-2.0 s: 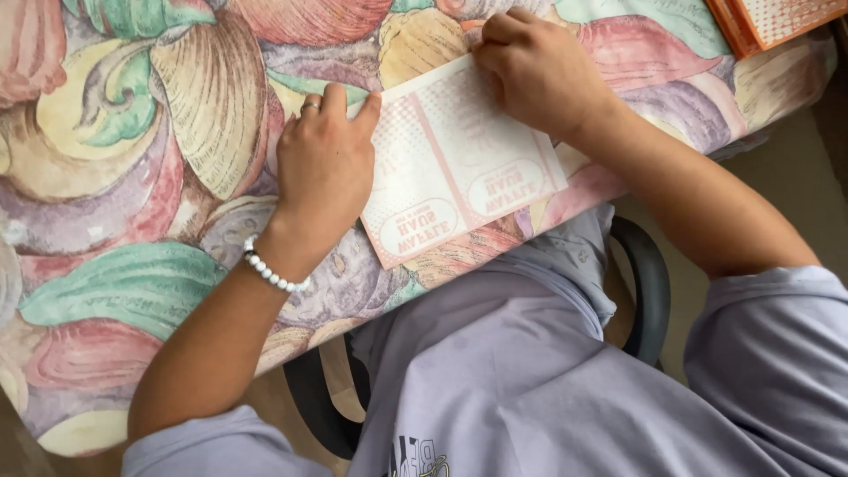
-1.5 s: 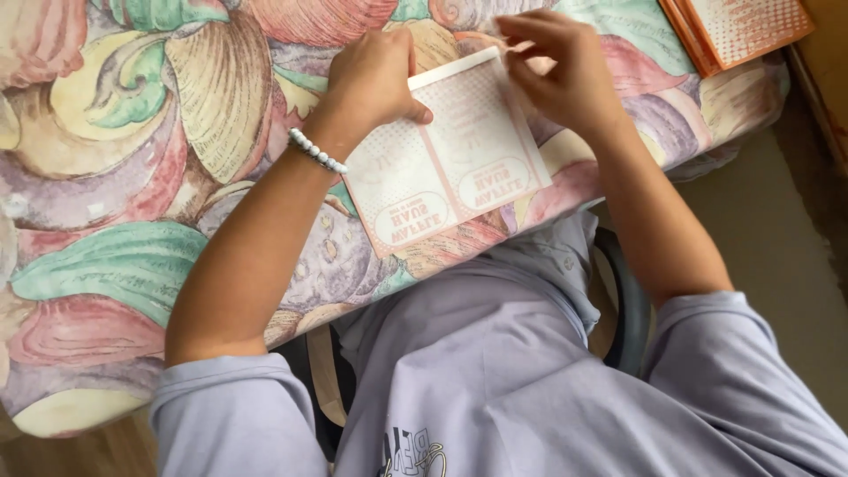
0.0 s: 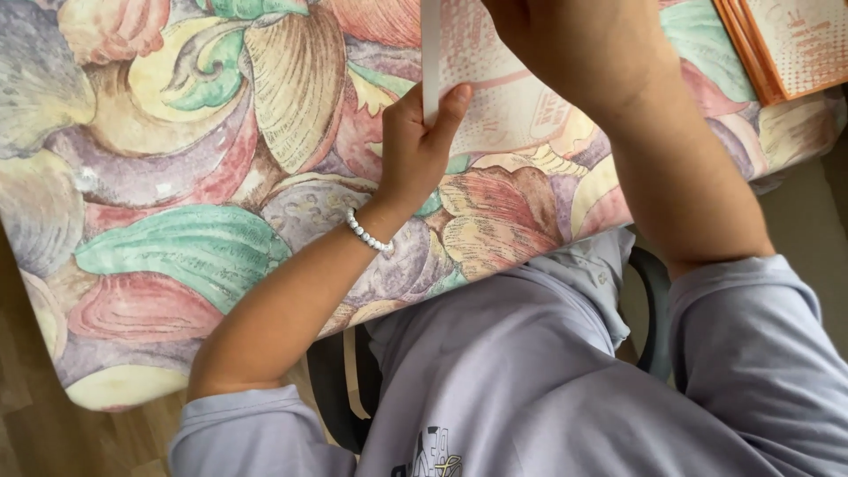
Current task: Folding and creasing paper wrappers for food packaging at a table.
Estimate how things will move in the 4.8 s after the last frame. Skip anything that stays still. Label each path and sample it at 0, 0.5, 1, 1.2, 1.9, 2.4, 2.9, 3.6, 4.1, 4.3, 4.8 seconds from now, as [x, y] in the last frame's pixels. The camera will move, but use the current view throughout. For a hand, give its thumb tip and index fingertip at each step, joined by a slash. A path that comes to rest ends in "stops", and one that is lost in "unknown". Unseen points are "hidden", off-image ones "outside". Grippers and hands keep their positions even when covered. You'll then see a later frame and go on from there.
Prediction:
orange and white Waffle Haus paper wrapper: [510, 73] [512, 147] [466, 165] stops
left hand: [466, 93]/[466, 118] [471, 169]/[457, 155] [380, 112]/[383, 94] [381, 117]/[384, 84] [389, 122]/[381, 80] [387, 117]/[381, 82] [386, 127]/[386, 69] [385, 127]/[381, 83] [385, 118]/[393, 54] [402, 122]/[408, 62] [423, 119]/[416, 69]

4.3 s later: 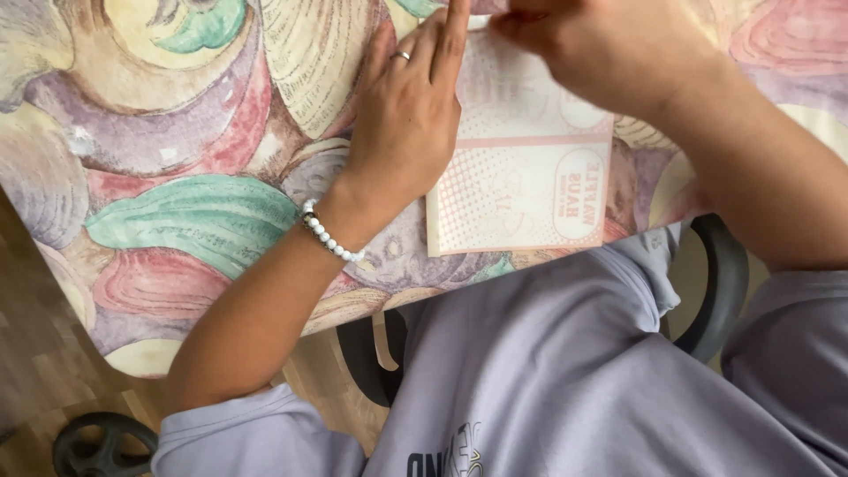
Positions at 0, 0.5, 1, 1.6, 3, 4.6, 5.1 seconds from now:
orange and white Waffle Haus paper wrapper: [522, 138] [521, 136] [516, 136] [515, 136] [516, 134] [619, 84] [711, 27]
left hand: [447, 78]/outside [475, 76]/[471, 4] [482, 91]/[480, 11] [483, 93]/[483, 13] [484, 56]/[481, 13] unknown
right hand: [504, 30]/[498, 19] [561, 24]/[566, 10] [569, 26]/[579, 26] [559, 26]/[584, 32] [552, 34]/[519, 32] [693, 59]/[724, 38] [780, 12]/[808, 48]

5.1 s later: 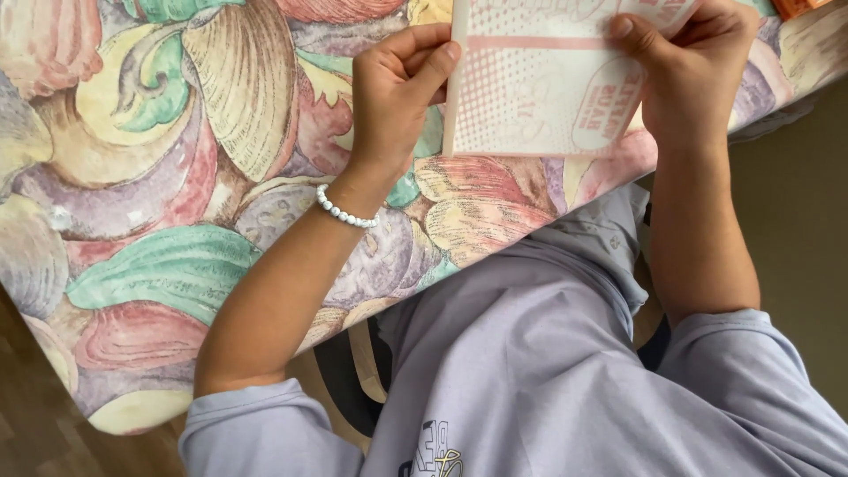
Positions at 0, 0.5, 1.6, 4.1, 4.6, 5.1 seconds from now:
orange and white Waffle Haus paper wrapper: [554, 44] [536, 84] outside outside outside outside
left hand: [457, 52]/[461, 35] [427, 35]/[436, 28] outside outside outside outside
right hand: [609, 24]/[641, 46] [597, 54]/[598, 48] unknown

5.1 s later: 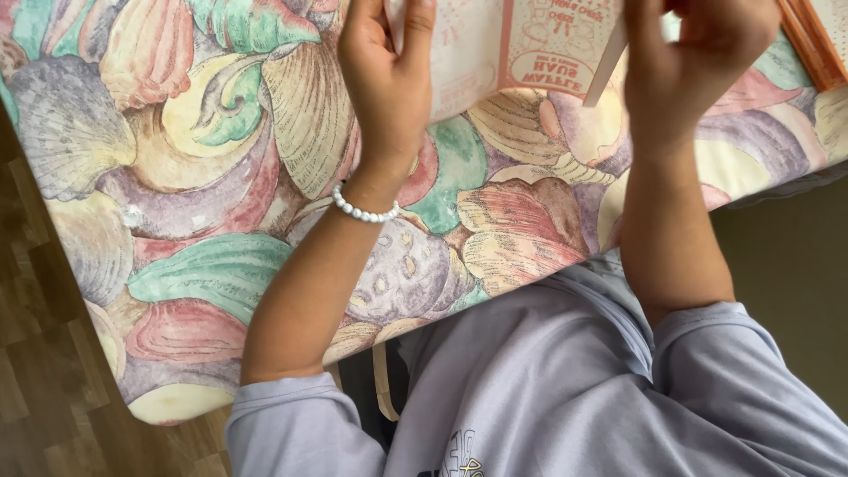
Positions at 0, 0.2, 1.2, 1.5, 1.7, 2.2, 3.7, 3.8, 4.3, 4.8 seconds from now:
orange and white Waffle Haus paper wrapper: [506, 33] [526, 60] [553, 59] [553, 60] [551, 62] [551, 102] [551, 115] [551, 114] [552, 118] [545, 117]
left hand: outside/[423, 14] [512, 54]/[505, 37] [506, 75]/[531, 75] [493, 74]/[490, 120] [489, 67]/[504, 109] [436, 97]/[444, 82] [491, 168]/[491, 116] [493, 167]/[491, 106] [490, 168]/[500, 101] [440, 110]/[448, 73]
right hand: outside/[644, 44] [495, 76]/[523, 39] [527, 55]/[522, 32] [504, 66]/[512, 30] [517, 50]/[512, 32] [488, 166]/[496, 156] [575, 148]/[566, 146] [581, 147]/[568, 146] [588, 149]/[573, 148] [505, 172]/[500, 169]

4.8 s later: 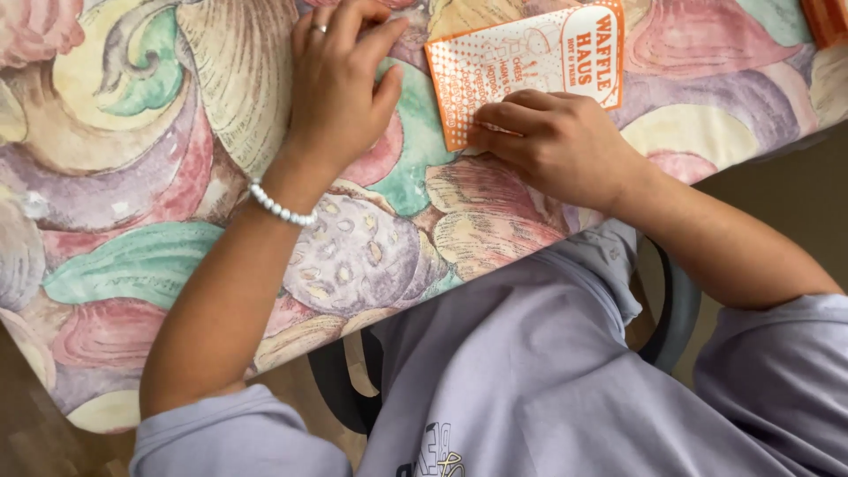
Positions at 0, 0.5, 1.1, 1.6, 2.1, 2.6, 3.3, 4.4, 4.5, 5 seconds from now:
orange and white Waffle Haus paper wrapper: [527, 76] [527, 72] [539, 72] [539, 74] [538, 71] [536, 73] [541, 75] [544, 78] stops
left hand: [404, 66]/[412, 19] [433, 64]/[447, 19] [456, 59]/[474, 14] [452, 51]/[470, 16] [435, 31]/[447, 27] [427, 38]/[443, 42] [466, 107]/[476, 53] [470, 137]/[478, 60] stops
right hand: [481, 142]/[476, 137] [488, 146]/[479, 131] [478, 136]/[489, 126] [481, 131]/[490, 126] [480, 135]/[491, 127] [478, 131]/[490, 127] [481, 133]/[482, 124] [574, 125]/[557, 118] stops

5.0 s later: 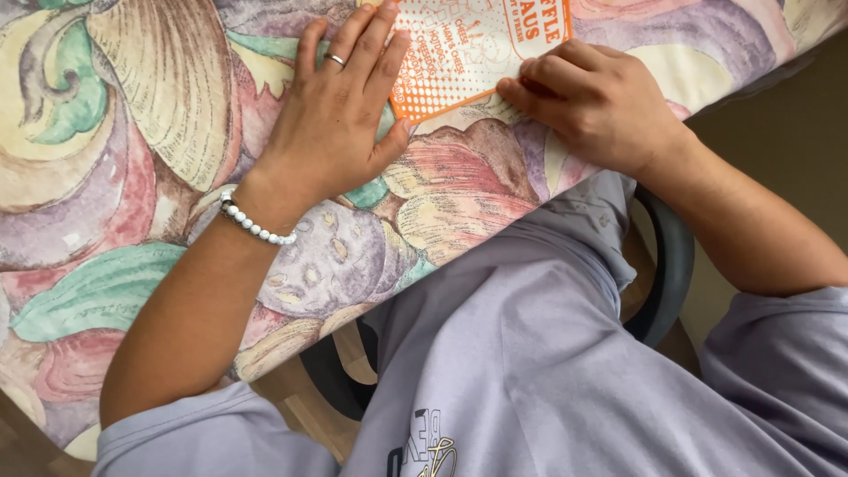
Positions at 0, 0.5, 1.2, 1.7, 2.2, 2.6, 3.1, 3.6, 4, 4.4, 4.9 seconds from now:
orange and white Waffle Haus paper wrapper: [480, 45] [479, 47] [475, 45] [477, 44] [475, 43] [477, 41] [476, 46] [464, 33] [465, 36] stops
left hand: [415, 118]/[407, 32] [415, 107]/[410, 29] [411, 108]/[407, 21] [409, 112]/[409, 24] [406, 119]/[410, 30] [408, 116]/[409, 27] [413, 116]/[412, 26] [410, 118]/[432, 50] [406, 118]/[415, 46] [407, 117]/[408, 40] [409, 119]/[407, 35]
right hand: [518, 89]/[506, 84] [531, 74]/[531, 68] [479, 96]/[468, 88] [525, 75]/[510, 73] [525, 80]/[510, 75] [508, 41]/[473, 16] outside [512, 70]/[503, 65] [550, 62]/[538, 58] [544, 72]/[538, 60] [493, 31]/outside

